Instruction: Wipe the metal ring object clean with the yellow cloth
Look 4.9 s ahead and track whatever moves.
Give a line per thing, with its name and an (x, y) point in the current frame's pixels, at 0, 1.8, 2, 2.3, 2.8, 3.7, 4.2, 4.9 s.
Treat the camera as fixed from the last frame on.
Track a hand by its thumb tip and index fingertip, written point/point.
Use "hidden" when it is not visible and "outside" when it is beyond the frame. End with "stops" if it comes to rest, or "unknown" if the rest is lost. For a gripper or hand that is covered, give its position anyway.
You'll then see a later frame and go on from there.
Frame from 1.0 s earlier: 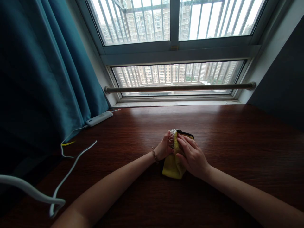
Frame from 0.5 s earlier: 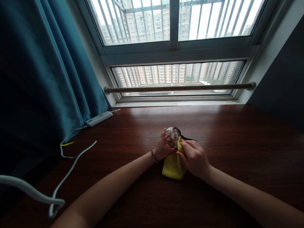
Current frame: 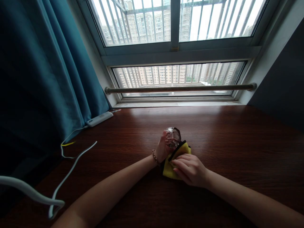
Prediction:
shiny metal ring object: (173, 137) (193, 127) (215, 123) (242, 119) (242, 120) (245, 119) stops
yellow cloth with black trim: (176, 160) (182, 158) (183, 158) (183, 158) (184, 159) (187, 162) (201, 158) (207, 167)
left hand: (167, 130)/(175, 133) (187, 157)/(182, 133) (190, 163)/(191, 142) (190, 165)/(194, 145) unknown
right hand: (175, 170)/(172, 167) (191, 130)/(198, 122) unknown

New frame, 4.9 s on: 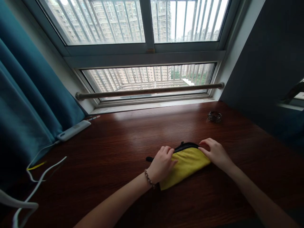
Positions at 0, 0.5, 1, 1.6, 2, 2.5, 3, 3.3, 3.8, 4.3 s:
yellow cloth with black trim: (183, 165) (181, 163) (179, 162) (177, 164) (178, 162) (179, 161) (167, 164) (168, 165) (165, 166) (164, 167)
left hand: (177, 163)/(176, 153) (159, 159)/(156, 162) (155, 156)/(155, 156) (177, 181)/(174, 157) (185, 178)/(188, 162) (194, 201)/(199, 176) (152, 152)/(155, 153) (157, 161)/(156, 152) (153, 163)/(155, 154) (166, 184)/(164, 157)
right hand: (199, 148)/(200, 146) (191, 145)/(192, 146) (190, 145)/(192, 145) (179, 168)/(180, 152) (189, 162)/(191, 147) (206, 164)/(208, 161) (170, 176)/(165, 174) (160, 181)/(154, 182) (158, 181)/(152, 176) (162, 165)/(166, 149)

